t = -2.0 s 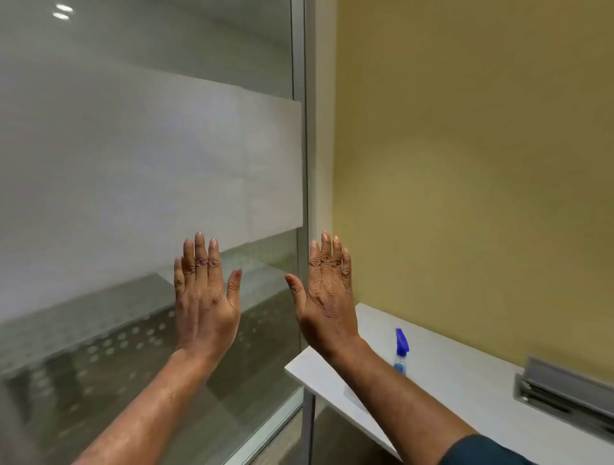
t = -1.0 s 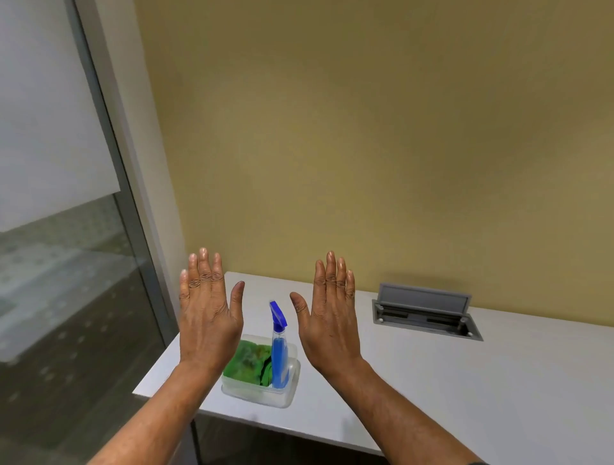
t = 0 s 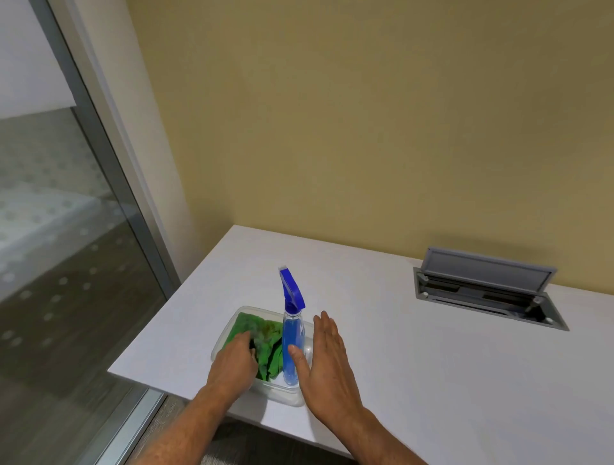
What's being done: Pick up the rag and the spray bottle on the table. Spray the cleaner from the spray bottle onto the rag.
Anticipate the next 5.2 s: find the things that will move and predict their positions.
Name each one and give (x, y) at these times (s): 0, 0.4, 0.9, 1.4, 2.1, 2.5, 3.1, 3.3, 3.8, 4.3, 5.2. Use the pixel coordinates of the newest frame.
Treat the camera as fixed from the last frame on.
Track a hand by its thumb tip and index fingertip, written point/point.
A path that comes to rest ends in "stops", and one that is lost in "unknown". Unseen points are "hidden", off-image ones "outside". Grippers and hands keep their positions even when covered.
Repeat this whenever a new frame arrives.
green rag: (257, 345) (257, 345) (261, 348) (261, 344) (246, 320) (253, 319) (213, 240) (204, 208) (165, 170) (125, 181) (107, 141)
blue spray bottle: (293, 330) (293, 330) (292, 326) (292, 325) (288, 326) (293, 324) (291, 263) (289, 248) (263, 255) (229, 270) (256, 289)
left hand: (255, 347)/(255, 339) (253, 333)/(244, 321) (258, 331)/(244, 322) (254, 327)/(247, 317) (235, 298)/(245, 295) (269, 323)/(265, 315) (221, 240)/(217, 225) (215, 209)/(213, 196) (182, 173)/(183, 158) (145, 182)/(147, 166) (121, 148)/(134, 134)
right hand: (292, 341)/(319, 310) (285, 340)/(307, 316) (277, 338)/(298, 316) (278, 339)/(298, 315) (271, 311)/(284, 300) (281, 302)/(289, 301) (276, 228)/(287, 216) (272, 209)/(285, 192) (250, 190)/(260, 174) (209, 197)/(217, 199) (224, 213)/(235, 223)

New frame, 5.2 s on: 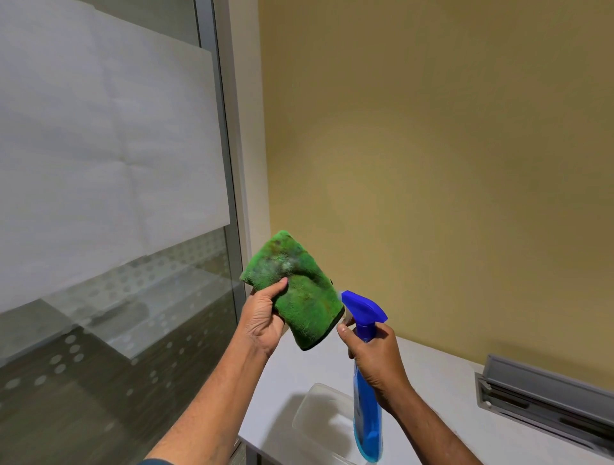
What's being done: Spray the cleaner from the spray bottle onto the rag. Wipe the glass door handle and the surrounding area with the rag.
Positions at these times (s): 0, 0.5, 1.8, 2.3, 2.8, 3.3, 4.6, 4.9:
green rag: (295, 289) (289, 288) (283, 324) (284, 333) (280, 334) (256, 328) hidden hidden
blue spray bottle: (366, 374) (357, 372) (360, 404) (359, 410) (359, 412) (346, 412) hidden hidden
left hand: (291, 285)/(293, 274) (286, 285)/(286, 273) (282, 325)/(280, 314) (282, 334)/(281, 322) (281, 332)/(280, 322) (257, 317)/(260, 308) unknown
right hand: (340, 326)/(345, 332) (332, 326)/(338, 330) (346, 374)/(351, 369) (345, 385)/(353, 377) (346, 393)/(371, 372) (275, 321)/(295, 296) unknown

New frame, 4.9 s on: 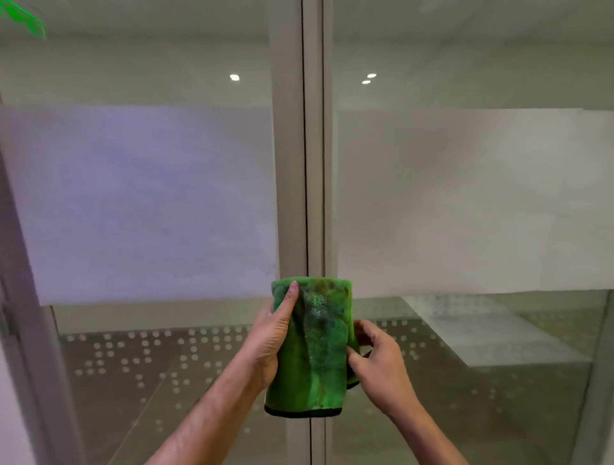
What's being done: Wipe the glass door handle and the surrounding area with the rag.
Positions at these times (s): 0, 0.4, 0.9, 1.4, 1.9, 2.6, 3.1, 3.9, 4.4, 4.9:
green rag: (311, 347) (291, 352) (312, 328) (312, 339) (322, 321) (322, 294) (302, 284) (289, 306) (286, 321) (291, 333)
left hand: (304, 286)/(310, 302) (277, 284)/(294, 307) (305, 277)/(308, 295) (310, 314)/(312, 315) (278, 290)/(265, 283) (270, 261)/(256, 243) stops
right hand: (342, 350)/(336, 333) (304, 351)/(307, 337) (321, 318)/(323, 314) (322, 322)/(315, 323) (328, 304)/(330, 301) (313, 296)/(327, 288) (290, 290)/(297, 276) (281, 316)/(280, 303) (281, 324)/(277, 319) (283, 338)/(284, 329)

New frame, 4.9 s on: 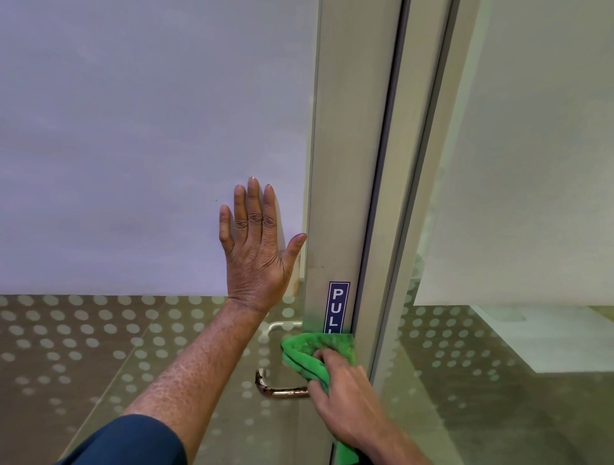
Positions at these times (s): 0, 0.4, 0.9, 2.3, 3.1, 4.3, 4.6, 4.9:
green rag: (321, 362) (318, 374) (310, 390) (280, 389) (319, 404) (356, 406) (359, 393) (370, 398)
left hand: (296, 226)/(256, 184) (298, 226)/(257, 184) (298, 226)/(257, 183) (298, 225)/(257, 185) (297, 226)/(256, 184) (333, 325)/(358, 359) (355, 352)/(343, 348) (373, 348)/(340, 336)
right hand: (307, 375)/(308, 350) (301, 420)/(308, 388) (272, 387)/(275, 361) (261, 409)/(254, 352) (328, 402)/(336, 368) (375, 371)/(343, 356) (385, 354)/(373, 334) (397, 384)/(395, 355)

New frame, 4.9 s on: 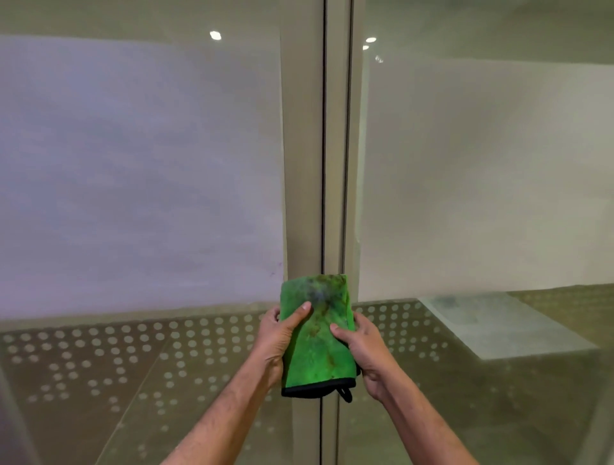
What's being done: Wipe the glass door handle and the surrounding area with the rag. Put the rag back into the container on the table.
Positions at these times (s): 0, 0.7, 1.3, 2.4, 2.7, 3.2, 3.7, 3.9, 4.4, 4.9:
green rag: (318, 336) (383, 360) outside outside outside outside outside outside outside outside
left hand: (314, 308)/(303, 311) (380, 360)/(374, 344) outside/(593, 394) outside outside outside outside outside outside outside
right hand: (329, 327)/(330, 316) (401, 354)/(422, 325) outside outside outside outside outside outside outside outside

